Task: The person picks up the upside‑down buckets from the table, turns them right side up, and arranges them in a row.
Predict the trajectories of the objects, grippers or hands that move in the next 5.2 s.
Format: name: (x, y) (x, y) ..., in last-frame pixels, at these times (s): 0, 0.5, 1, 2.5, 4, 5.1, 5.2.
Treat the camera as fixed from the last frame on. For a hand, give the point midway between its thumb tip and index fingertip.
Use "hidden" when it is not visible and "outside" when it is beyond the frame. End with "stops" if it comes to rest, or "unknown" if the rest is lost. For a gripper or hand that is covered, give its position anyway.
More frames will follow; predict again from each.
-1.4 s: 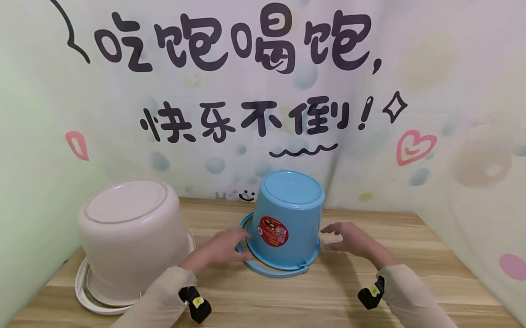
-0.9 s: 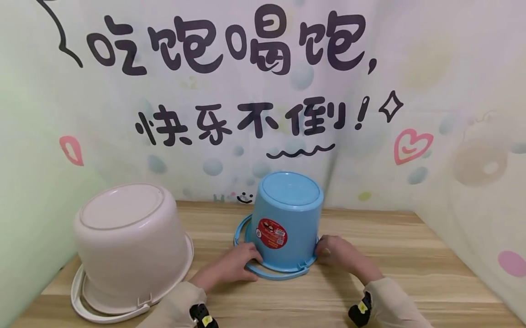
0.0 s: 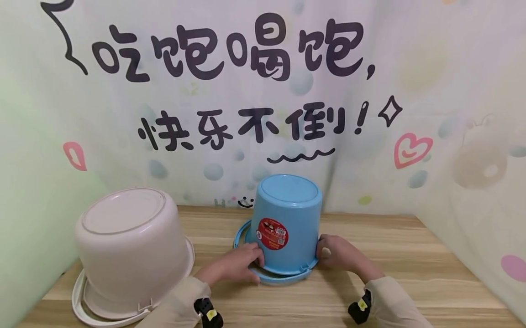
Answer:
blue plastic bucket: (285, 225) (285, 218) (286, 207) (289, 200) (289, 204) (296, 223) (296, 223)
left hand: (261, 273) (263, 262) (269, 248) (270, 200) (246, 177) (250, 188) (250, 189)
right hand: (319, 259) (321, 251) (320, 239) (327, 174) (333, 183) (336, 195) (336, 196)

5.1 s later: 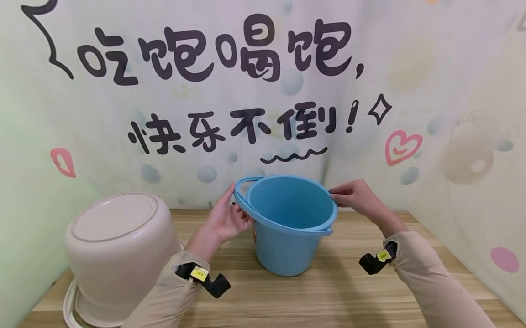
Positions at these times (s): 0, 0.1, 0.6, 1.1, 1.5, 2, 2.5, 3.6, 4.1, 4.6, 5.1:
left hand: (243, 190) (243, 190) (241, 195) (238, 213) (242, 219) (245, 222) (238, 225) (180, 256) (134, 294) (91, 314) outside
right hand: (328, 194) (329, 194) (329, 195) (329, 195) (329, 195) (329, 196) (326, 182) (200, 240) (182, 270) (176, 285) (177, 286)

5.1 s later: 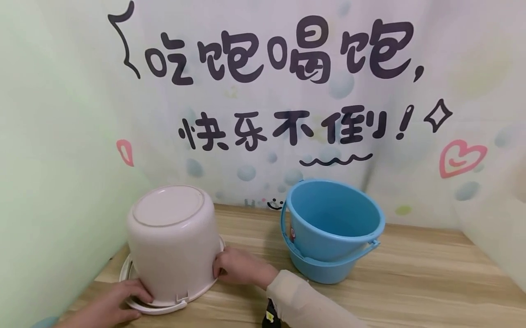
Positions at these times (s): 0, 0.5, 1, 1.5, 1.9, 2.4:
pale pink plastic bucket: (174, 245) (178, 239) (181, 228) (187, 216) (191, 211) (200, 207)
left hand: (147, 310) (148, 301) (150, 289) (157, 273) (166, 258) (168, 240)
right hand: (217, 277) (218, 273) (221, 267) (228, 252) (237, 236) (245, 214)

